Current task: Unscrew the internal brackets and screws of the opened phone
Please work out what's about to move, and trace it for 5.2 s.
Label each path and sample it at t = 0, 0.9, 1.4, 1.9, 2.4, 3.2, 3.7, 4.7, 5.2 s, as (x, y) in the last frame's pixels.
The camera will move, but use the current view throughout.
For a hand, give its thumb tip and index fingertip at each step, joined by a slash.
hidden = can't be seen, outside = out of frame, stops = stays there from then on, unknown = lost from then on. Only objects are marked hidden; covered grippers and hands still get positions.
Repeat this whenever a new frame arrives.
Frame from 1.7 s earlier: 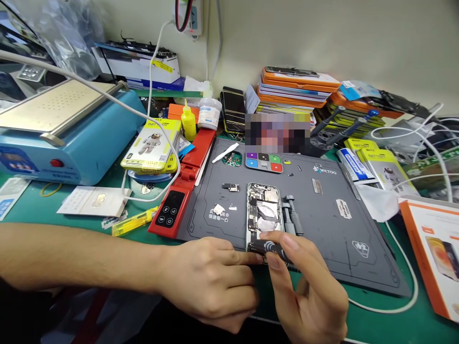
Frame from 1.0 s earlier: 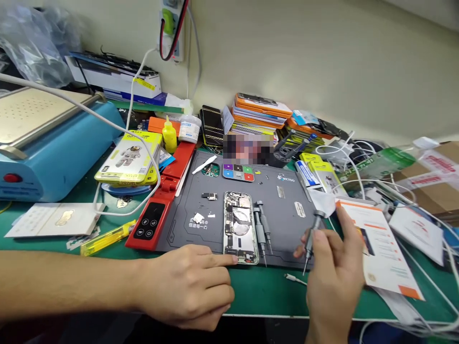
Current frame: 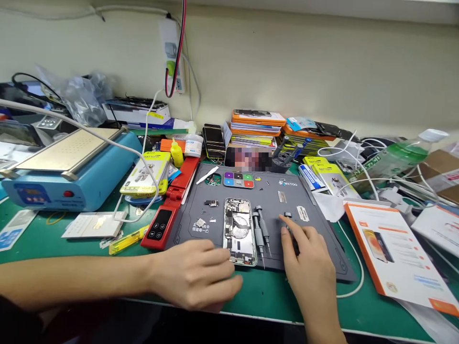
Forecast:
small black phone component: (211, 203) (211, 203) (211, 203) (211, 203) (214, 205) (239, 255) (241, 254) (247, 259) (245, 259)
left hand: (234, 294)/(239, 278) (215, 196)/(212, 201) (212, 192)/(215, 195) (213, 187)/(215, 188) (218, 206)/(208, 202) (247, 264)/(237, 251) (246, 256)/(245, 253) (239, 268)/(248, 259) (235, 283)/(257, 277)

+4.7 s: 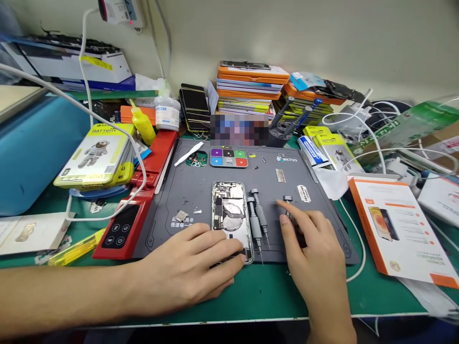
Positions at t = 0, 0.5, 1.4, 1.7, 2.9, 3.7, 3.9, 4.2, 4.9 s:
gray precision screwdriver: (293, 222) (294, 223) (283, 219) (273, 214) (182, 203) (212, 174) (230, 169) (226, 173) (214, 176)
left hand: (233, 270)/(244, 258) (228, 291)/(256, 282) (224, 282)/(243, 263) (224, 285)/(238, 266) (225, 284)/(226, 269) (223, 282)/(232, 262) (225, 282)/(236, 261) stops
right hand: (283, 217)/(278, 201) (282, 217)/(277, 201) (267, 205)/(267, 204) (255, 200)/(261, 213) (203, 215)/(182, 213) (210, 180)/(205, 170) (229, 171)/(231, 155) (226, 174)/(232, 143) (216, 181)/(217, 166)

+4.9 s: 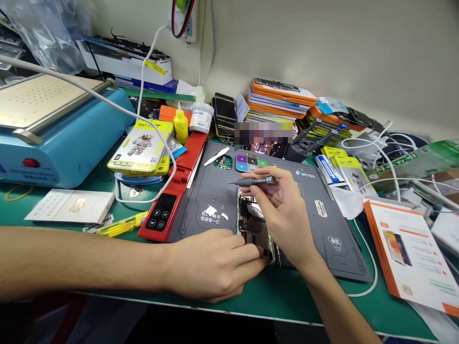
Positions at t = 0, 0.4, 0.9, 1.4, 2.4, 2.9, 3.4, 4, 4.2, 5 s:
gray precision screwdriver: (252, 182) (325, 204) (302, 257) (295, 252) (294, 251) (294, 250) (294, 248) (295, 252) (295, 252) (315, 260)
left hand: (249, 278)/(260, 262) (253, 280)/(263, 262) (263, 282)/(262, 262) (258, 274)/(262, 262) (259, 279)/(259, 265) (262, 276)/(250, 261) (265, 283)/(257, 262) (257, 279)/(254, 268) (256, 278)/(253, 269) (250, 275)/(265, 261)
right hand: (253, 186)/(255, 173) (330, 204)/(349, 179) (314, 247)/(325, 221) (301, 248)/(312, 220) (300, 246)/(310, 218) unknown

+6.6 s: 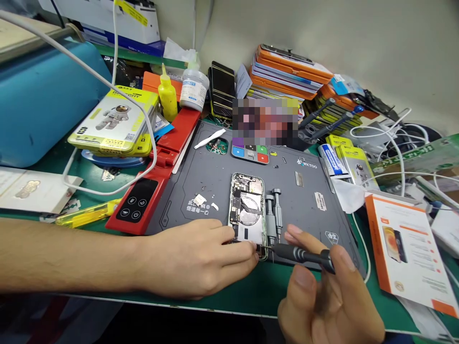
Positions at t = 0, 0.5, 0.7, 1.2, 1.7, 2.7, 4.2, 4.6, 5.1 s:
gray precision screwdriver: (297, 255) (299, 253) (299, 251) (298, 254) (299, 253) (301, 255) (250, 184) (315, 242) (294, 250)
left hand: (239, 268)/(254, 256) (237, 268)/(256, 256) (240, 269)/(257, 255) (241, 270)/(254, 257) (239, 264)/(253, 256) (245, 259)/(239, 254) (240, 265)/(238, 255) (244, 266)/(245, 256) (251, 266)/(245, 253)
right hand: (289, 251)/(347, 259) (304, 259)/(347, 258) (308, 257)/(352, 257) (306, 257)/(344, 255) (298, 253)/(340, 250) (293, 253)/(331, 253) (255, 191)/(251, 180) (336, 240)/(350, 217) (313, 244)/(320, 213)

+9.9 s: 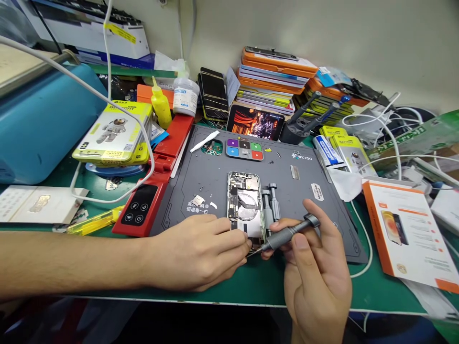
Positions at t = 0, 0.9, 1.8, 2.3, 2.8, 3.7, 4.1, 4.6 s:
gray precision screwdriver: (285, 235) hidden (271, 236) (266, 241) (267, 241) (308, 238) (244, 183) (246, 183)
left hand: (243, 257)/(245, 250) (239, 265)/(252, 247) (239, 270)/(250, 247) (238, 271)/(248, 250) (237, 266)/(250, 246) (238, 268)/(252, 242) stops

